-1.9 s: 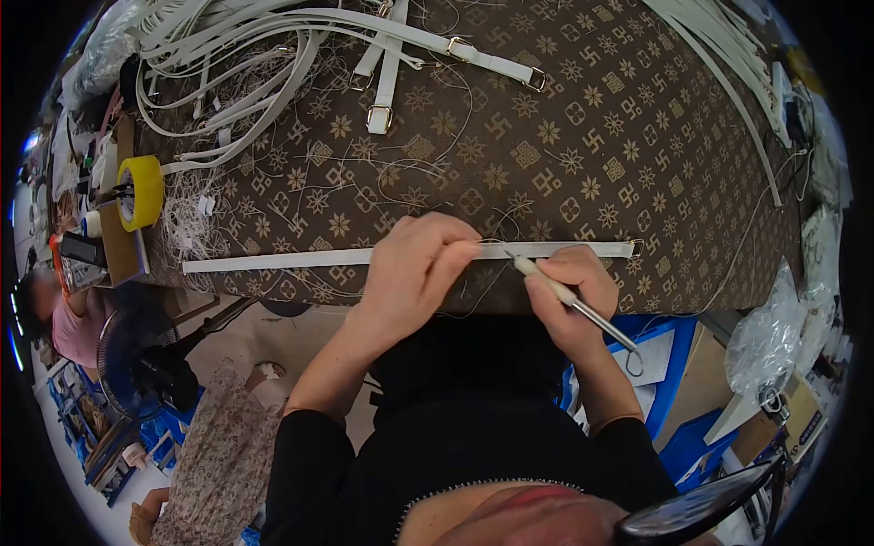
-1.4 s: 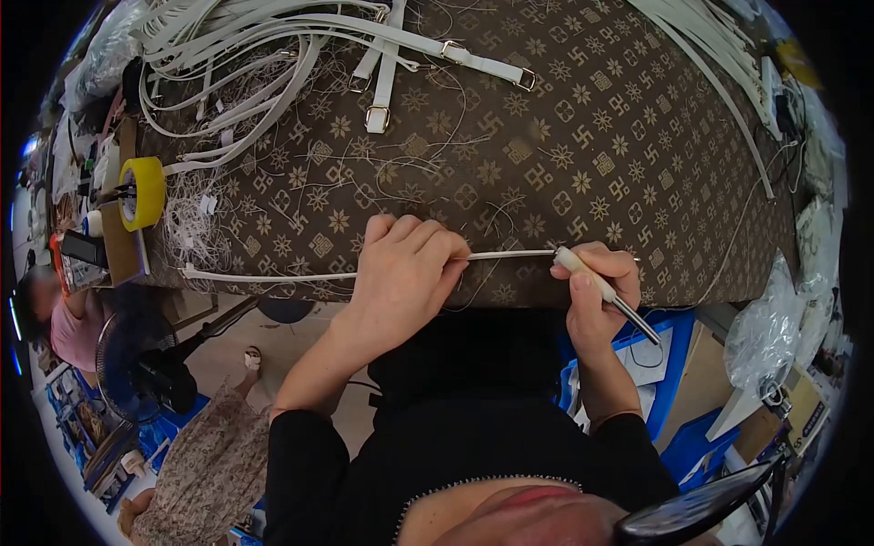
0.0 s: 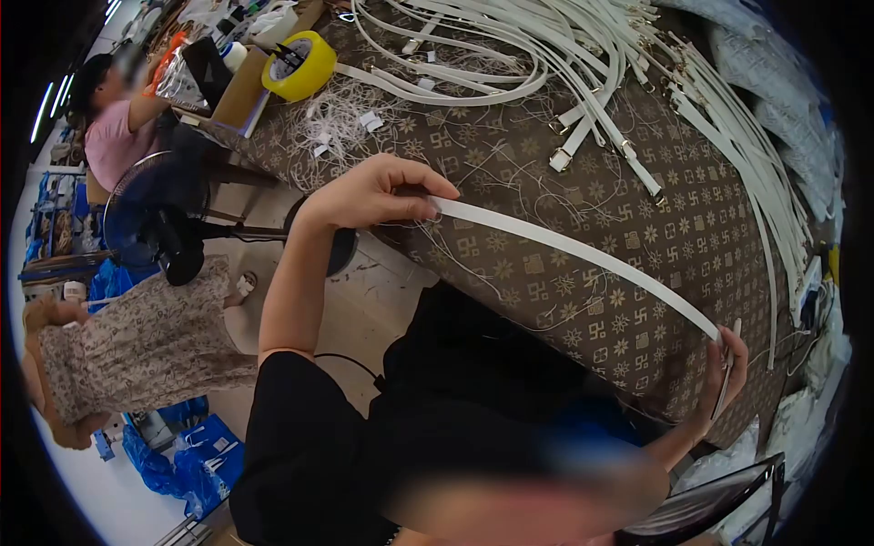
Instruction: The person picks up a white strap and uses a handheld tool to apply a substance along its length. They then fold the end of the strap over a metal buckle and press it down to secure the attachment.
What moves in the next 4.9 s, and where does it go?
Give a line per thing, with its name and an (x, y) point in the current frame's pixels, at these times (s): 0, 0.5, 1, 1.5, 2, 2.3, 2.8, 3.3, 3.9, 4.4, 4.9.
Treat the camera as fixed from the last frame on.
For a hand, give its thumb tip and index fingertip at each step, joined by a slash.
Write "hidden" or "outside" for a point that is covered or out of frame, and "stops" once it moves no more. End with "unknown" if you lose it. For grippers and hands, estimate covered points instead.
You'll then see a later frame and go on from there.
pen-like metal tool with white grip: (727, 374) (691, 361) (658, 371) (656, 376) (645, 384) (641, 389) (651, 370) (638, 381) (663, 381) (649, 375) (654, 377)
white strap with metal buckles: (594, 255) (600, 279) (568, 292) (557, 291) (552, 293) (542, 315) (535, 326) (530, 331) (576, 312) (570, 329) (580, 329)
left hand: (433, 217)/(452, 198) (465, 212)/(472, 182) (597, 330)/(605, 313) (591, 335)/(598, 320) (589, 340)/(594, 328) (592, 347)/(601, 342) (594, 350)/(601, 350) (590, 353)/(599, 348) (568, 315)/(604, 309) (565, 322)/(565, 332) (559, 337)/(578, 324)
right hand: (715, 346)/(722, 334) (662, 338)/(679, 323) (624, 349)/(644, 335) (622, 351)/(641, 340) (619, 351)/(631, 347) (611, 356)/(622, 351) (614, 347)/(628, 344) (610, 354)/(622, 349) (638, 347)/(653, 353) (619, 350)/(636, 342) (626, 348)/(640, 342)

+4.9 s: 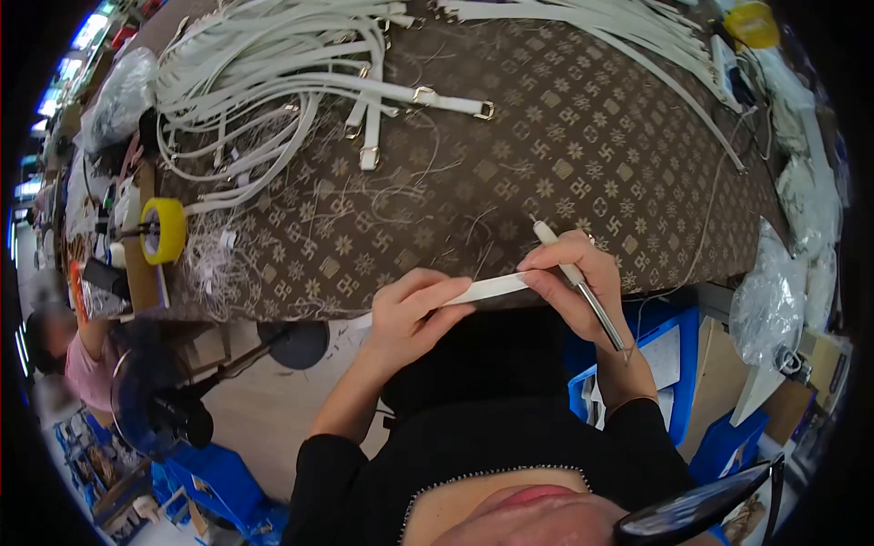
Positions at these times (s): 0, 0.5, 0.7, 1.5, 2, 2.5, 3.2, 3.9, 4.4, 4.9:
pen-like metal tool with white grip: (579, 284) (701, 124) (740, 70) (691, 118) (634, 196) (626, 232) (623, 257) (605, 269) (558, 284) (552, 283)
white strap with metal buckles: (462, 293) (542, 108) (593, 9) outside outside hidden hidden hidden hidden hidden
white strap with metal buckles: hidden hidden hidden (274, 97) (378, 245) (447, 252) (435, 261) (437, 269) (439, 271) (436, 260)
left hand: (459, 308)/(462, 288) (381, 151)/(386, 138) (472, 8)/outside (356, 57)/(336, 67) (373, 257)/(362, 255) (278, 273)/(265, 275) (488, 281)/(486, 273) (481, 286)/(492, 257) (482, 290)/(490, 264) (476, 271)/(485, 249)
right hand: (530, 276)/(535, 264) (674, 94)/(673, 88) (723, 44)/(723, 38) (649, 64)/(637, 47) (585, 157)/(585, 155) (591, 201)/(598, 197) (591, 230)/(600, 218) (571, 242)/(581, 232) (513, 292)/(519, 256) (512, 269)/(513, 258)

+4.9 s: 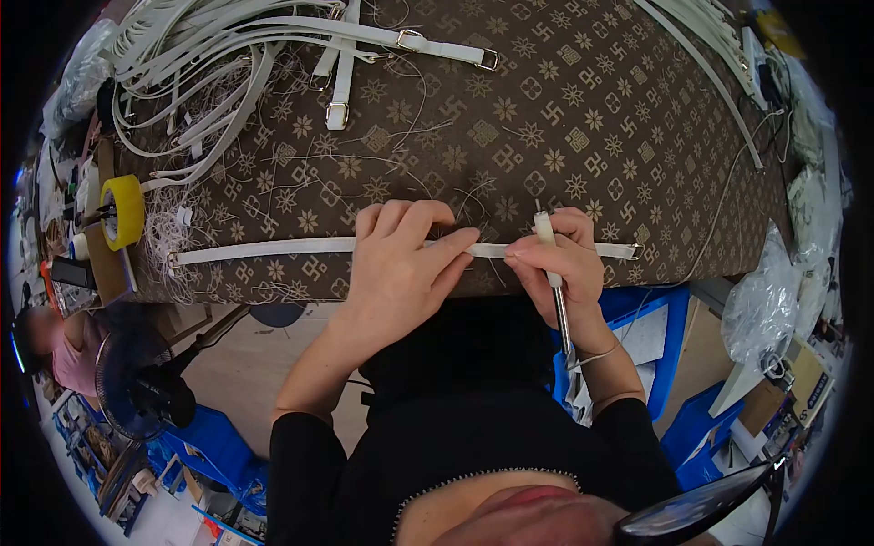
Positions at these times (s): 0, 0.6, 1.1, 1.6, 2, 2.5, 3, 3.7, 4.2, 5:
pen-like metal tool with white grip: (556, 284) (597, 261) (613, 264) (591, 285) (581, 290) (582, 291) (567, 295) stops
white strap with metal buckles: (417, 246) (428, 244) (438, 242) (436, 243) (436, 243) (448, 243) stops
left hand: (464, 260)/(477, 236) (497, 252)/(497, 247) (480, 254)/(492, 224) (483, 255)/(493, 241) (476, 250)/(491, 241) (486, 251)/(502, 236) (480, 246)/(492, 241) stops
right hand: (508, 259)/(512, 252) (552, 253)/(564, 216) (602, 257)/(564, 223) (541, 267)/(556, 246) (532, 268)/(548, 257) (535, 268)/(552, 259) (523, 270)/(540, 262) stops

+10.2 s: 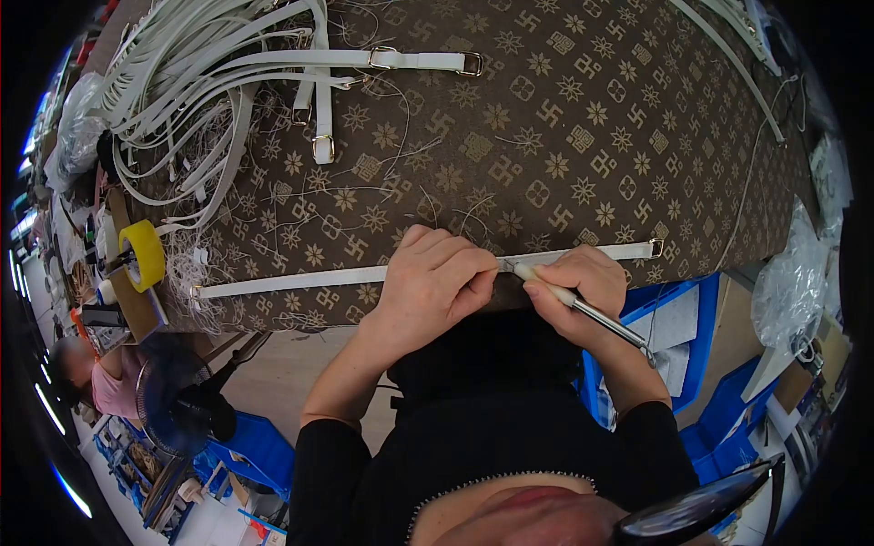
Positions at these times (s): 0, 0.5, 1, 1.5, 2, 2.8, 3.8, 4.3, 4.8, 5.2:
pen-like metal tool with white grip: (577, 301) (576, 302) (577, 303) (605, 297) (601, 297) (561, 306) stops
left hand: (480, 269)/(487, 268) (481, 268)/(488, 267) (483, 268)/(487, 266) (476, 277)/(467, 227) (490, 282)/(493, 273) (467, 289)/(471, 277) unknown

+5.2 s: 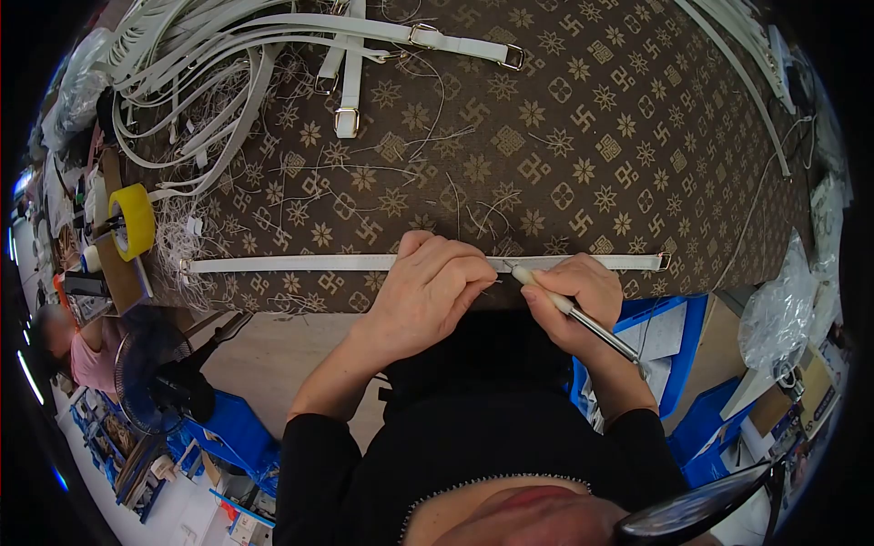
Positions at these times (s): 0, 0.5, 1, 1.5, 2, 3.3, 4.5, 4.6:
pen-like metal tool with white grip: (572, 310) (574, 310) (574, 311) (573, 308) (598, 308) (618, 288) (576, 305) (565, 308)
right hand: (517, 290)/(536, 278) (518, 290)/(536, 278) (519, 290)/(535, 278) (520, 289)/(535, 277) (545, 291)/(555, 282) (578, 264)/(583, 255) (519, 292)/(533, 277) (513, 294)/(528, 279)

